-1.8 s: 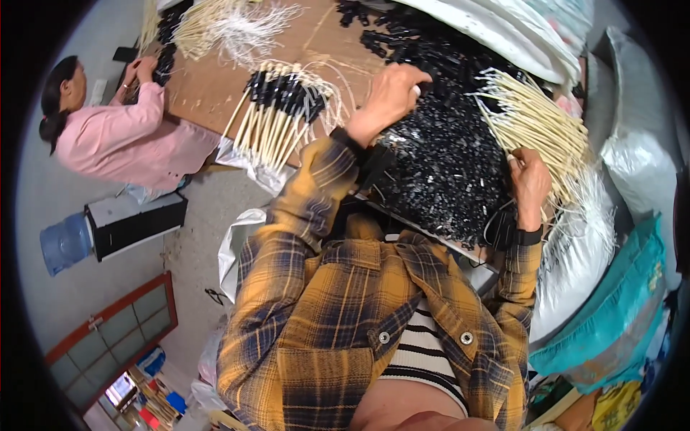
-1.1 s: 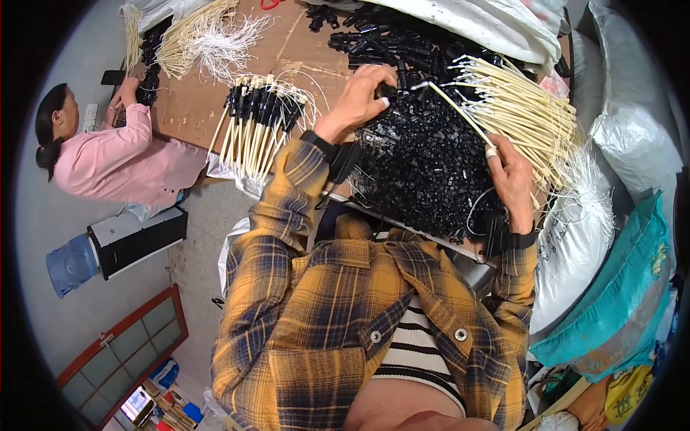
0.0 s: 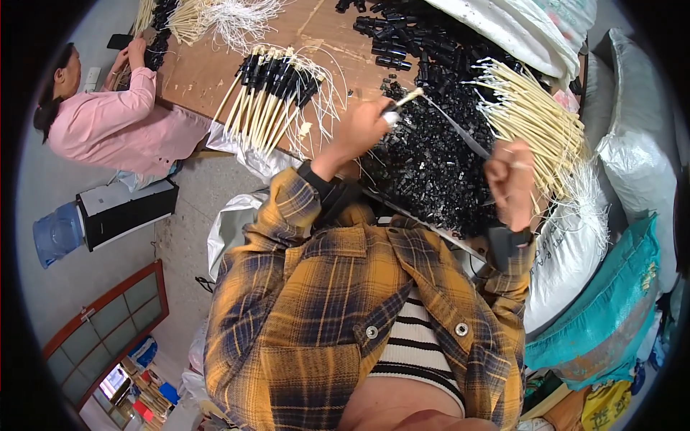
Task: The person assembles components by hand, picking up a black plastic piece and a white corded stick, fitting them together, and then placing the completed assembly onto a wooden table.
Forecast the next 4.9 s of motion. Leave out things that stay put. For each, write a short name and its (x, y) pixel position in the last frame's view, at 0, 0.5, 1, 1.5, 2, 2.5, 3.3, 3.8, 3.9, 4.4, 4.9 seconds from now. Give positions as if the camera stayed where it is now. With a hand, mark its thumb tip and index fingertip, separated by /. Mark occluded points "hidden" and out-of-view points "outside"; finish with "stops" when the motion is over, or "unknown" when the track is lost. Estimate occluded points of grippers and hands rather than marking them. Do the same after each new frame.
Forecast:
cream stick with white cord: (386, 111) (407, 126) (388, 132) (383, 137) (391, 140) (397, 145) (395, 131) (403, 133) (402, 131) (397, 123) (389, 113)
black plastic sleeve: (390, 108) (417, 121) (413, 130) (421, 140) (429, 146) (431, 151) (441, 146) (431, 139) (429, 137) (419, 130) (421, 122)
small black plastic clip: hidden hidden hidden hidden hidden hidden (454, 145) (431, 133) (430, 132) (426, 134) (431, 128)
left hand: (390, 119)/(396, 112) (423, 139)/(430, 128) (400, 136)/(416, 122) (408, 147)/(427, 132) (424, 144)/(430, 136) (372, 87)/(380, 80) (444, 146)/(458, 142) (427, 135)/(434, 128) (424, 134)/(430, 128) (417, 128)/(421, 125) (420, 121)/(425, 114)
right hand: (502, 152)/(493, 146) (426, 159)/(440, 154) (445, 146)/(442, 139) (436, 148)/(436, 145) (437, 148)/(437, 139) (446, 149)/(442, 146) (447, 145)/(438, 137) (437, 139)/(437, 132) (436, 140)/(437, 133) (431, 148)/(434, 142) (436, 138)/(444, 139)

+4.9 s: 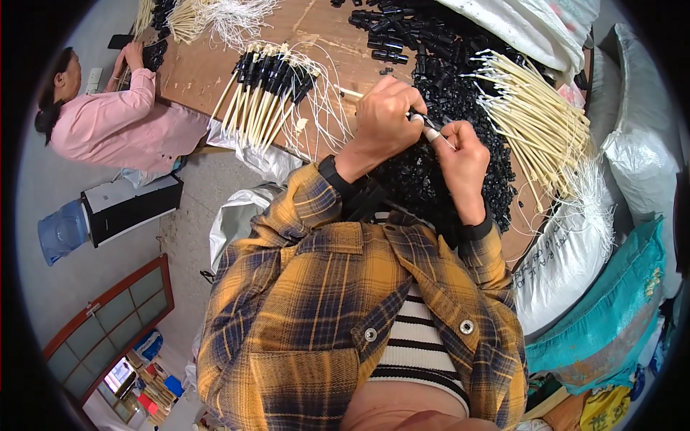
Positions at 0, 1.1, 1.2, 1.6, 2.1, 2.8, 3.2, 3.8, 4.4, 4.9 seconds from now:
cream stick with white cord: (383, 107) (253, 99) hidden hidden hidden hidden hidden hidden hidden hidden
black plastic sleeve: (416, 115) (266, 71) hidden hidden hidden hidden hidden hidden hidden hidden
cream stick with white cord: hidden hidden hidden hidden (448, 131) (453, 125) (378, 104) (375, 121) (383, 131) (388, 122)
black plastic sleeve: hidden hidden hidden (395, 63) (409, 97) (407, 115) (386, 99) (407, 119) (415, 136) (413, 130)
left hand: (415, 114)/(420, 107) (275, 73)/(265, 57) (295, 70)/(287, 45) (388, 65)/(400, 54) (400, 108)/(412, 92) (418, 128)/(426, 121) (401, 115)/(397, 111) (392, 121)/(411, 112) (410, 142)/(428, 123) (414, 131)/(418, 125)
right hand: (432, 131)/(441, 133) (423, 143)/(427, 122) (434, 148)/(441, 129) (530, 150)/(531, 145) (456, 144)/(454, 131) (481, 139)/(485, 117) (484, 160)/(480, 156) (443, 138)/(442, 128) (430, 145)/(427, 134) (433, 140)/(434, 133)

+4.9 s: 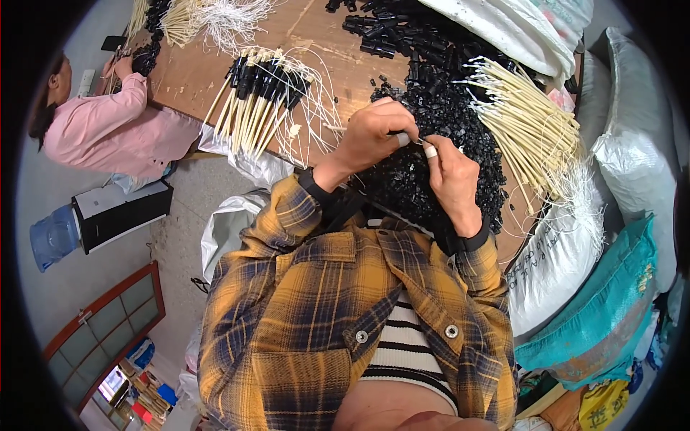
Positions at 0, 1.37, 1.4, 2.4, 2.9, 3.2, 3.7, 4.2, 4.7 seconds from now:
cream stick with white cord: (383, 129) (375, 134) (375, 134) (387, 127) (395, 116) (377, 126) (326, 114) hidden hidden
black plastic sleeve: (408, 137) (422, 138) (422, 138) (416, 129) (424, 141) (410, 137) (357, 112) hidden hidden
small black plastic clip: hidden (430, 132) (430, 132) (425, 132) (433, 147) (418, 137) hidden hidden hidden
left hand: (408, 137)/(413, 132) (426, 133)/(434, 120) (424, 133)/(432, 121) (417, 123)/(419, 124) (421, 135)/(435, 127) (407, 139)/(420, 128) (347, 109)/(349, 105) (378, 72)/(385, 60) (381, 83)/(390, 68)
right hand: (427, 147)/(428, 140) (432, 140)/(428, 136) (432, 140)/(429, 136) (432, 150)/(432, 139) (442, 150)/(439, 144) (440, 159)/(428, 141) (437, 126)/(439, 121) (496, 146)/(501, 140) (505, 149)/(506, 140)

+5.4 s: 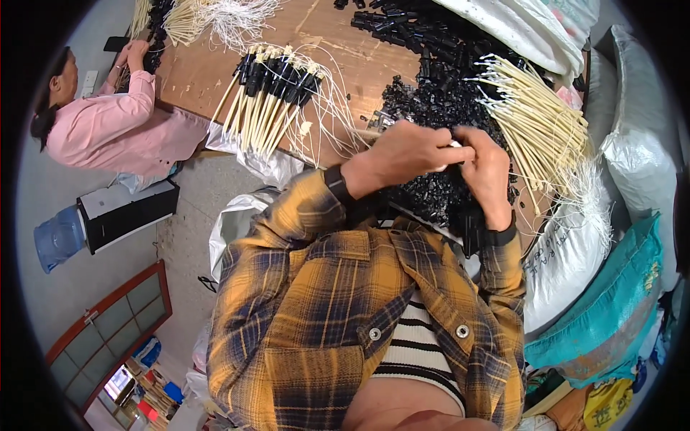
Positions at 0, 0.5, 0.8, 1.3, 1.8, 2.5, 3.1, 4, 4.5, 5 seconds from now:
cream stick with white cord: (415, 140) (411, 126) (389, 127) (384, 141) (397, 163) (392, 139) (394, 141) (382, 135) (285, 102) hidden
black plastic sleeve: (444, 142) (417, 126) (417, 127) (423, 146) (426, 161) (425, 146) (430, 142) (418, 145) (319, 84) hidden
left hand: (431, 142)/(445, 142) (419, 139)/(425, 125) (403, 131)/(421, 119) (413, 150)/(433, 132) (387, 129)/(395, 123) (414, 135)/(418, 133) (427, 136)/(431, 130) (415, 147)/(427, 136) (318, 86)/(320, 79) (416, 73)/(434, 68)
right hand: (465, 145)/(467, 126) (432, 154)/(436, 141) (446, 145)/(446, 136) (433, 152)/(433, 142) (440, 156)/(436, 151) (436, 143)/(436, 151) (436, 143)/(437, 143) (440, 160)/(436, 146) (455, 133)/(458, 127) (517, 154)/(519, 152)

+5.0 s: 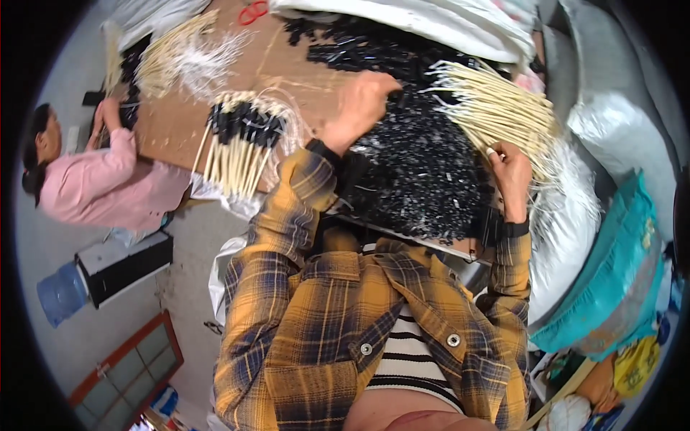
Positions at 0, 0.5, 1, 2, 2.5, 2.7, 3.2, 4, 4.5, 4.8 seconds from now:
cream stick with white cord: hidden (451, 131) (414, 149) (421, 163) (358, 133) (377, 147) (349, 155) (358, 169) (364, 181) (367, 180)
black plastic sleeve: hidden (371, 91) (367, 120) (380, 140) (357, 131) (379, 144) (383, 151) (391, 168) (400, 173) (402, 173)
left hand: (377, 95)/(393, 86) (368, 92)/(378, 78) (367, 129)/(378, 114) (377, 141)/(388, 131) (361, 141)/(366, 135) (382, 152)/(386, 140) (372, 158)/(388, 144) (390, 170)/(393, 167) (335, 138)/(339, 130) (328, 149)/(330, 141)
right hand: (489, 153)/(491, 150) (485, 160)/(489, 157) (451, 172)/(449, 164) (440, 175)/(440, 163) (411, 183)/(411, 171) (405, 170)/(408, 158) (406, 159)/(404, 152) (404, 169)/(397, 161) (412, 166)/(409, 167) (411, 164)/(410, 168)

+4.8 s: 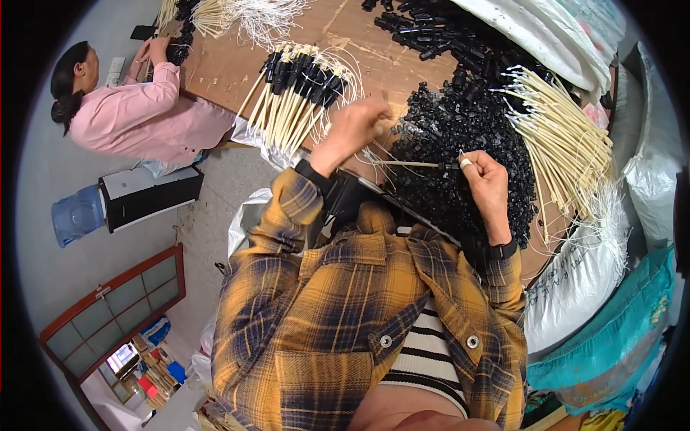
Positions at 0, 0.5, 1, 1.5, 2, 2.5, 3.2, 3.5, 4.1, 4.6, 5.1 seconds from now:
cream stick with white cord: (415, 164) (417, 153) (419, 150) (417, 137) (413, 130) (400, 139) (333, 118) stops
black plastic sleeve: (451, 166) (451, 155) (454, 153) (443, 142) (440, 142) (432, 153) (348, 99) stops
small black plastic clip: (388, 119) (455, 150) (457, 147) (450, 141) (453, 146) hidden hidden hidden hidden hidden hidden
black plastic sleeve: hidden hidden hidden hidden hidden hidden hidden (452, 78) (438, 124) (438, 127) (445, 146)
left hand: (380, 122)/(384, 115) (447, 151)/(452, 141) (449, 152)/(455, 142) (445, 139)/(446, 134) (429, 151)/(449, 137) (428, 152)/(438, 148) (445, 81)/(463, 73) (442, 74)/(458, 71) (424, 118)/(442, 112) (433, 124)/(450, 125) (443, 156)/(462, 151)
right hand: (462, 159)/(459, 162) (459, 152)/(456, 156) (460, 155)/(458, 153) (456, 158)/(458, 153) (466, 164)/(457, 149) (446, 160)/(452, 158) (539, 172)/(543, 168) (537, 188)/(541, 183) (484, 163)/(484, 150) (508, 171)/(518, 152) (500, 160)/(503, 147)

